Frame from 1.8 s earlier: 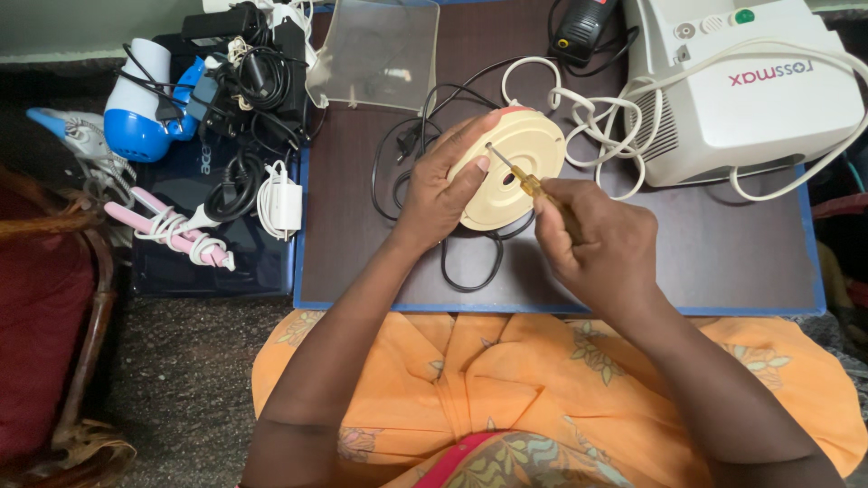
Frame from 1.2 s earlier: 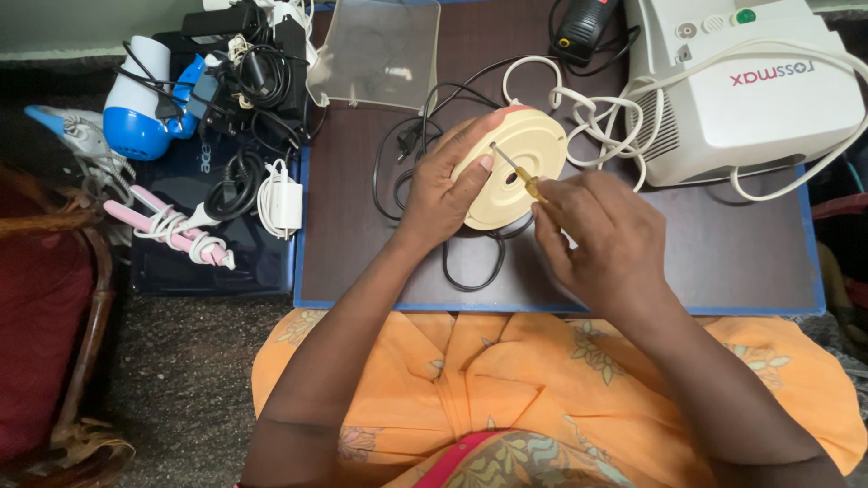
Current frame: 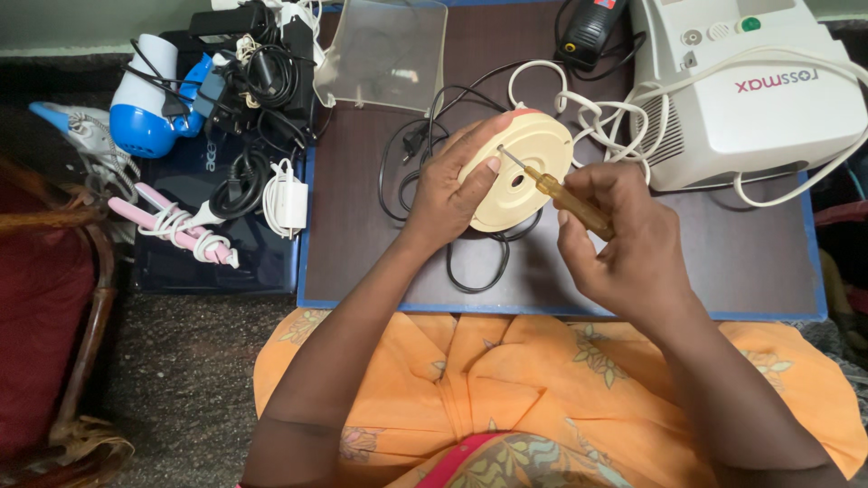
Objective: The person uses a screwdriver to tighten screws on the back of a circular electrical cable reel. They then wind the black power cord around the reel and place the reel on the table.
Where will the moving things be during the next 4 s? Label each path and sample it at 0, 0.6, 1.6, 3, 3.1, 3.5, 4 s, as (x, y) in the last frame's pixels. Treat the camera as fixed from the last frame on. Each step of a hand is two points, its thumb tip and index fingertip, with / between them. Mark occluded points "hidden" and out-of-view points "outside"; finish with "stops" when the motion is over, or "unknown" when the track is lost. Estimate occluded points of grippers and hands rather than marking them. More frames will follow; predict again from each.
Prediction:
round cream and pink cable reel: (515, 171) (511, 171) (512, 170) (491, 171) (486, 172) (487, 149) (501, 164)
yellow-handled screwdriver: (556, 192) (542, 182) (551, 179) (621, 147) (636, 139) (639, 126) (601, 150)
left hand: (496, 161)/(506, 118) (488, 157)/(503, 117) (490, 154)/(500, 113) (488, 151)/(467, 109) (477, 147)/(463, 108) (458, 137)/(454, 102) (478, 150)/(477, 116)
right hand: (564, 214)/(588, 184) (556, 208)/(556, 185) (560, 206)/(595, 186) (667, 172)/(682, 155) (681, 160)/(699, 150) (679, 151)/(696, 140) (638, 171)/(653, 148)

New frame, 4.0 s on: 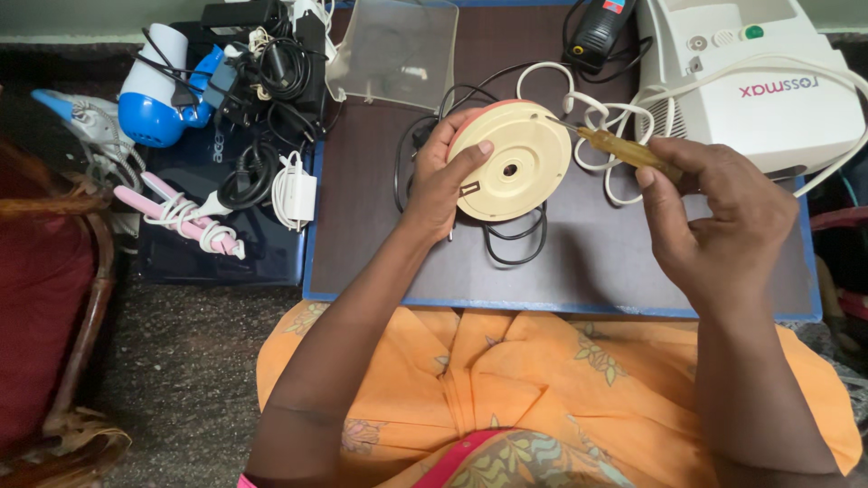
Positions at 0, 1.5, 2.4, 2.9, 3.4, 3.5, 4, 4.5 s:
yellow-handled screwdriver: (610, 145) (587, 151) (598, 155) (555, 168) (572, 165) (569, 164) (565, 168) (577, 174)
left hand: (487, 146)/(485, 114) (490, 148)/(486, 115) (499, 158)/(494, 117) (478, 154)/(486, 108) (500, 164)/(500, 119) (498, 161)/(496, 117) (501, 163)/(501, 117) (507, 170)/(507, 123)
right hand: (647, 166)/(662, 143) (608, 173)/(619, 159) (614, 169)/(637, 160) (579, 204)/(583, 167) (598, 182)/(621, 187) (598, 180)/(623, 189) (580, 197)/(590, 166) (587, 188)/(613, 180)

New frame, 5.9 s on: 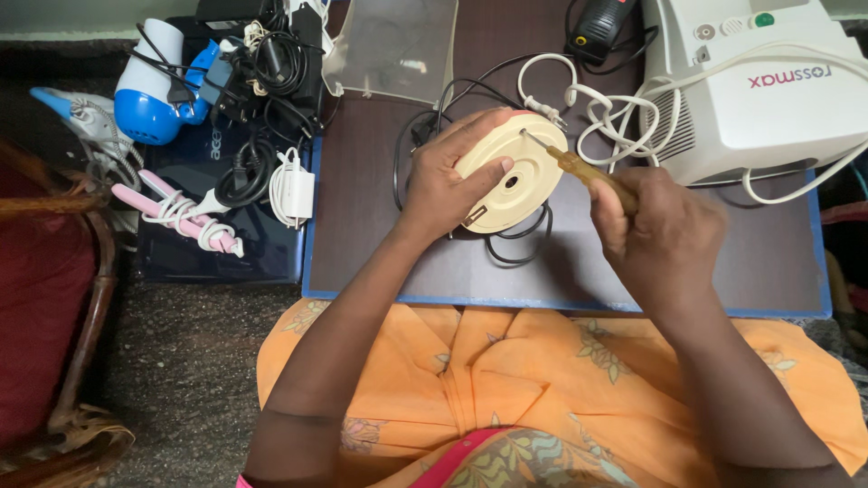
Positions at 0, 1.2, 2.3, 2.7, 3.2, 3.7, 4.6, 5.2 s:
round cream and pink cable reel: (509, 172) (481, 164) stops
yellow-handled screwdriver: (576, 167) (624, 150) (591, 164) (587, 166) (584, 168) stops
left hand: (506, 163)/(506, 111) (462, 130)/(466, 100) (460, 120)/(461, 97) (461, 121)/(462, 98) stops
right hand: (592, 186)/(620, 181) (651, 171)/(659, 137) (604, 180)/(611, 149) (598, 180)/(605, 153) (589, 181)/(603, 161) (590, 178)/(603, 163) (585, 179)/(600, 164) (572, 169)/(599, 170)

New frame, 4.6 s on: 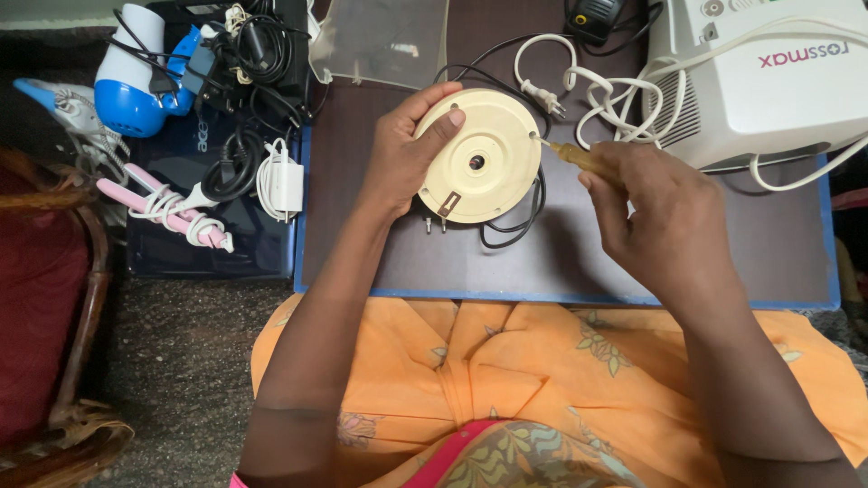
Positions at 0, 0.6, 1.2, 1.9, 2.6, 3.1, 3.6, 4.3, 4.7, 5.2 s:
right hand: (585, 172)/(601, 156) (572, 161)/(600, 162) (593, 176)/(602, 160) (593, 163)/(616, 160) (596, 178)/(603, 154) (589, 167)/(621, 174) (605, 182)/(610, 157) (607, 168)/(626, 157) (604, 167)/(623, 147) (592, 163)/(611, 146)

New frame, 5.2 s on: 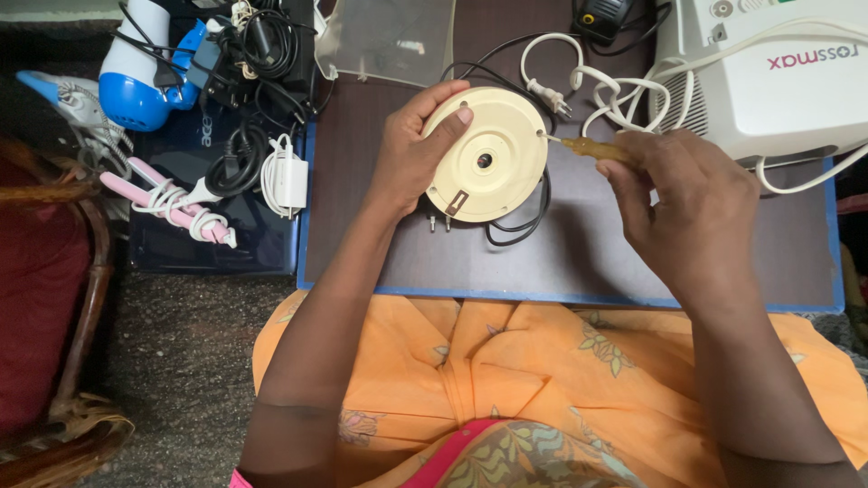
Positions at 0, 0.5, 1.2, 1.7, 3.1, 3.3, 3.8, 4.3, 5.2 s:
round cream and pink cable reel: (486, 155) (486, 155) (487, 155) (484, 155) (483, 156) (483, 156) (483, 155) (476, 123) (500, 133)
yellow-handled screwdriver: (597, 150) (596, 150) (597, 151) (583, 157) (590, 155) (584, 157) (583, 157) (669, 149) (572, 217)
left hand: (467, 114)/(468, 88) (468, 113)/(469, 86) (469, 114)/(470, 87) (466, 115)/(467, 87) (465, 116)/(467, 89) (466, 115)/(468, 88) (464, 115)/(466, 88) (425, 86)/(434, 67) (432, 104)/(453, 84)
right hand: (604, 160)/(624, 143) (604, 163)/(625, 152) (611, 157)/(623, 155) (597, 162)/(629, 180) (601, 158)/(645, 185) (598, 167)/(644, 196) (600, 167)/(643, 201) (705, 146)/(703, 129) (532, 197)/(547, 144)

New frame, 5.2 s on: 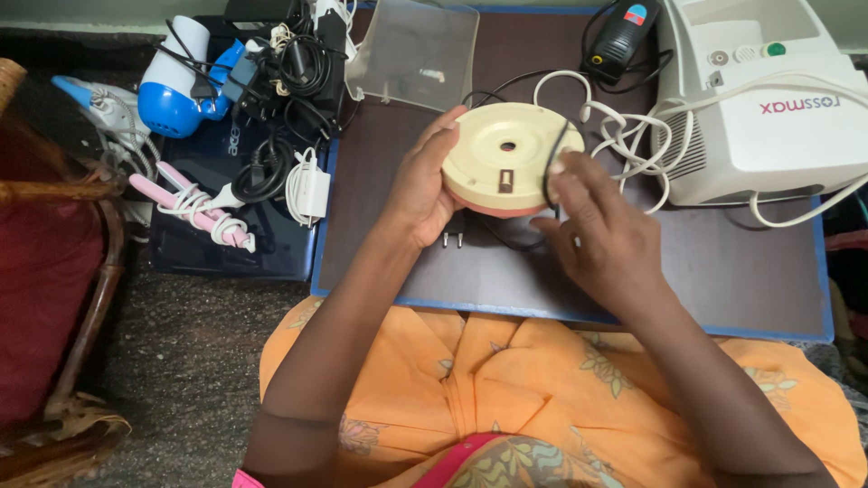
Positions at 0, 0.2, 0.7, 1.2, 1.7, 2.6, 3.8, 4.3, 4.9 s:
round cream and pink cable reel: (510, 159) (524, 167) (546, 163) (530, 154) (520, 148) (543, 175) (509, 164) (513, 157) (510, 150)
yellow-handled screwdriver: (576, 239) (592, 229) (630, 205) (653, 190) (754, 175) (740, 174) (626, 175) (623, 175) (606, 184)
left hand: (448, 130)/(466, 112) (452, 123)/(478, 119) (511, 162)/(513, 133) (487, 143)/(492, 119) (497, 150)/(488, 116) (513, 207)/(548, 195) (457, 177)/(497, 168) (450, 178)/(475, 113) (500, 166)/(475, 119)
right hand: (538, 219)/(556, 171) (557, 216)/(592, 149) (605, 177)/(625, 124) (640, 153)/(631, 151) (712, 170)/(716, 152) (725, 179)/(736, 146) (638, 171)/(645, 149) (636, 171)/(642, 152) (612, 184)/(626, 167)

